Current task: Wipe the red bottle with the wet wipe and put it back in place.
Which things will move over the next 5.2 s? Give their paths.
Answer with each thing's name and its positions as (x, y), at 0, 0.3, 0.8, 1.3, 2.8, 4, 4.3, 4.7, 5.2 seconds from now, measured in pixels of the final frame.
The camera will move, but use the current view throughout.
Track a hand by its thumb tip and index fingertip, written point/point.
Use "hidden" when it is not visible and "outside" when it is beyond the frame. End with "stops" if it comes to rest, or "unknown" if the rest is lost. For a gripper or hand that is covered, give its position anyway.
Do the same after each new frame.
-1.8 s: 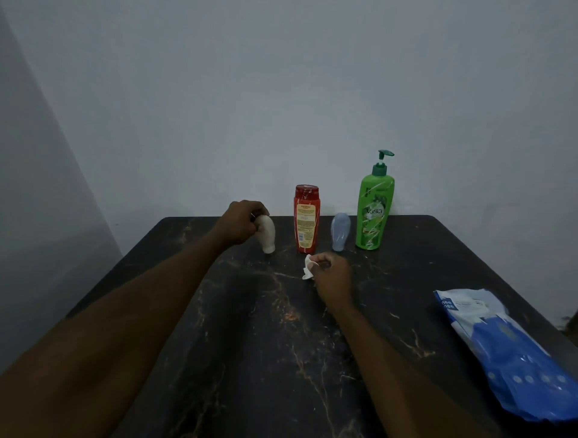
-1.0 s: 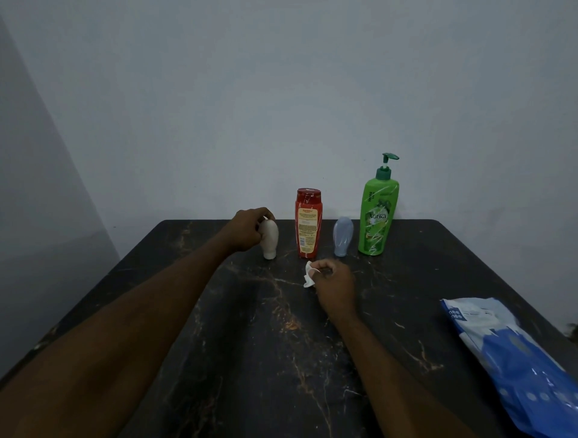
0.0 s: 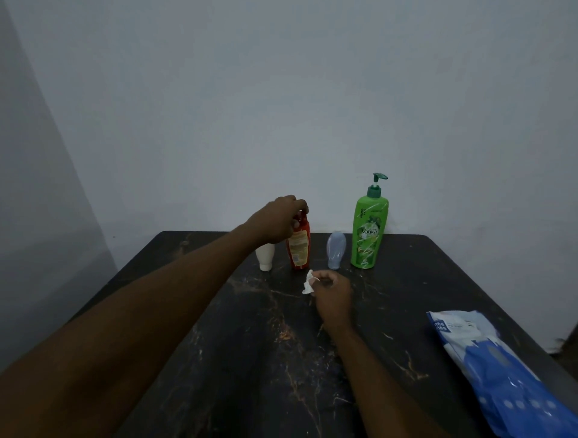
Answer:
red bottle: (299, 239) (288, 263) (321, 362) (332, 375) (333, 376) (336, 375) (333, 378) (336, 376) (339, 378)
white wet wipe: (309, 283) (318, 290) (380, 381) (389, 390) (390, 390) (306, 406) (395, 391) (310, 404) (299, 411)
left hand: (292, 224)/(304, 211) (270, 243)/(270, 232) (275, 362)/(274, 340) (297, 413)/(286, 355) (299, 409)/(290, 356) (299, 414)/(291, 359) (299, 414)/(292, 358) (299, 419)/(294, 362) (299, 419)/(296, 363)
right hand: (313, 278)/(314, 273) (319, 290)/(319, 285) (387, 372)/(382, 361) (397, 386)/(395, 371) (400, 387)/(394, 374) (312, 406)/(309, 392) (397, 384)/(399, 375) (315, 401)/(308, 395) (306, 420)/(299, 405)

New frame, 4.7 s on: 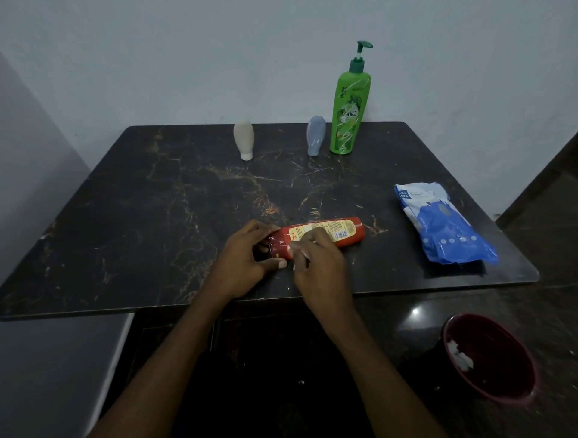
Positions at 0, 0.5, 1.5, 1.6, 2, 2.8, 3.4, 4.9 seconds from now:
white wet wipe: (294, 250) (286, 255) (354, 242) (322, 249) (341, 246) (359, 241) (318, 240) (290, 242)
left hand: (286, 262)/(280, 225) (286, 262)/(282, 226) (285, 263)/(281, 225) (285, 262)/(281, 226) (286, 263)/(281, 225) (286, 264)/(280, 230) (282, 266)/(280, 233) (280, 267)/(277, 240)
right hand: (299, 247)/(293, 245) (292, 260)/(286, 252) (359, 235)/(358, 229) (327, 242)/(323, 235) (343, 236)/(339, 233) (361, 234)/(359, 228) (323, 232)/(322, 225) (295, 248)/(288, 236)

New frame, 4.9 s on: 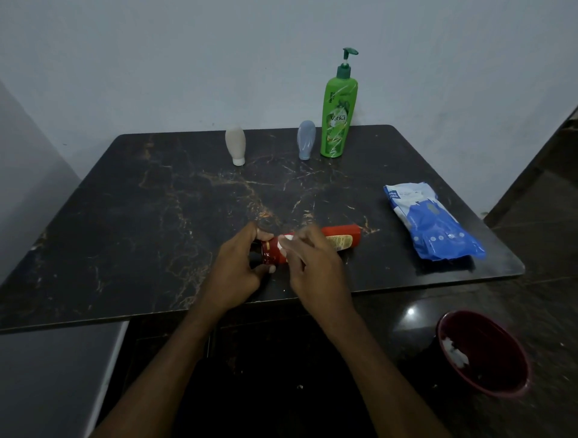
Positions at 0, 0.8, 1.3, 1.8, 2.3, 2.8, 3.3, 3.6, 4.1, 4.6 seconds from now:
white wet wipe: (284, 244) (359, 239) (289, 254) (347, 250) (327, 249) (292, 254) (283, 259) (343, 249) (280, 259) (344, 244)
left hand: (275, 269)/(271, 242) (273, 268)/(270, 241) (274, 269)/(270, 245) (259, 259)/(271, 243) (278, 263)/(276, 239) (282, 263)/(277, 231) stops
right hand: (289, 250)/(282, 238) (363, 228)/(359, 220) (296, 257)/(288, 247) (350, 242)/(351, 229) (330, 246)/(327, 237) (299, 254)/(292, 250) (289, 259)/(284, 254) (345, 240)/(342, 237) (284, 258)/(279, 256) (349, 238)/(345, 235)

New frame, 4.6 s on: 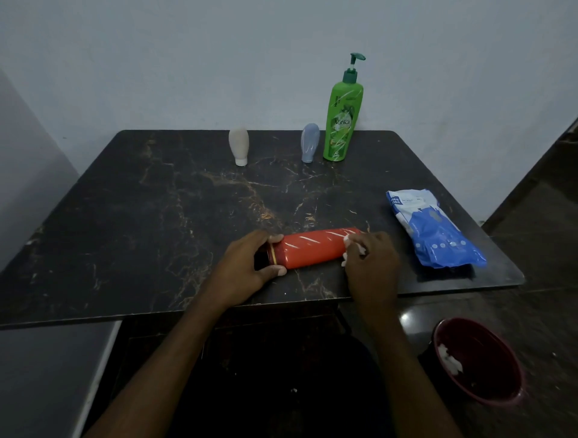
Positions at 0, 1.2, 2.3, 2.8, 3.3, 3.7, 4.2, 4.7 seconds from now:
red bottle: (311, 248) (312, 247) (312, 249) (313, 249) (313, 249) (329, 244) (311, 248) (313, 245)
white wet wipe: (347, 248) (299, 252) (355, 238) (359, 234) (347, 234) (282, 241) (337, 241) (290, 264)
left hand: (284, 269)/(279, 236) (285, 272)/(279, 233) (286, 275)/(281, 237) (286, 275)/(280, 238) (285, 275)/(278, 243) (278, 274)/(274, 251) (283, 274)/(276, 243) (284, 274)/(277, 241)
right hand: (351, 243)/(348, 240) (305, 251)/(300, 243) (360, 232)/(355, 228) (365, 230)/(359, 227) (353, 229)/(347, 226) (283, 252)/(280, 238) (343, 233)/(339, 223) (297, 267)/(287, 263)

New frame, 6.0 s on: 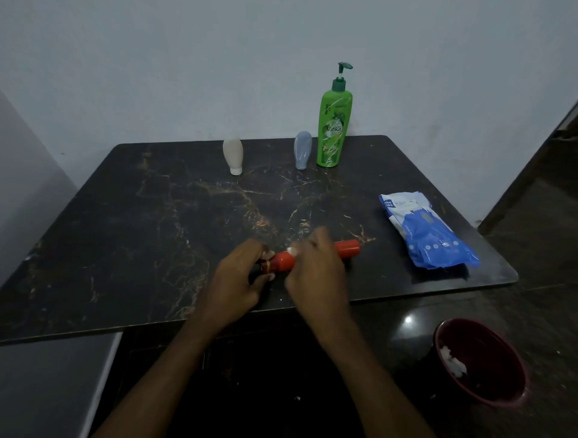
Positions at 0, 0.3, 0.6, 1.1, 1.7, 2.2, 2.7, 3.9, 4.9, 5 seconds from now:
red bottle: (309, 255) (305, 257) (307, 256) (299, 254) (269, 228) (293, 234) (295, 250) (293, 253) (299, 249) (299, 252)
white wet wipe: (291, 251) (322, 247) (351, 245) (312, 243) (309, 254) (333, 259) (319, 252) (308, 233) (323, 250) (324, 259)
left hand: (269, 278)/(271, 258) (272, 279)/(271, 257) (272, 276)/(270, 255) (273, 274)/(268, 250) (256, 215)/(243, 205) (304, 252)/(288, 202) (308, 264)/(289, 229) (309, 265)/(281, 235) (301, 258)/(287, 239) (303, 260)/(288, 239)
right hand: (297, 264)/(292, 251) (330, 258)/(323, 244) (358, 242)/(352, 239) (318, 252)/(312, 233) (315, 242)/(310, 238) (334, 246)/(332, 241) (324, 244)/(317, 246) (312, 237)/(311, 228) (326, 254)/(322, 239) (324, 252)/(321, 245)

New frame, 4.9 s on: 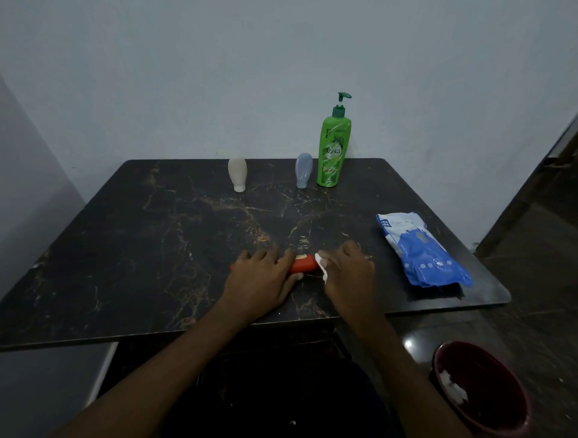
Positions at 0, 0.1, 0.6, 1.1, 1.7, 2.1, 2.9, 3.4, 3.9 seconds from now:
red bottle: (298, 264) (298, 267) (292, 268) (291, 267) (294, 266) (279, 256) stops
white wet wipe: (322, 266) (322, 274) (308, 248) (317, 276) (339, 262) (348, 242) (309, 239) (312, 249) (314, 249)
left hand: (300, 273)/(287, 254) (302, 274)/(288, 254) (307, 278)/(282, 255) (308, 280)/(282, 252) (311, 281)/(284, 252) (294, 271)/(269, 239) stops
right hand: (324, 270)/(321, 254) (322, 267)/(320, 261) (307, 252)/(313, 246) (312, 280)/(318, 257) (335, 259)/(322, 256) (350, 237)/(347, 227) (313, 228)/(307, 219) (320, 240)/(313, 230) (316, 239)/(314, 240)

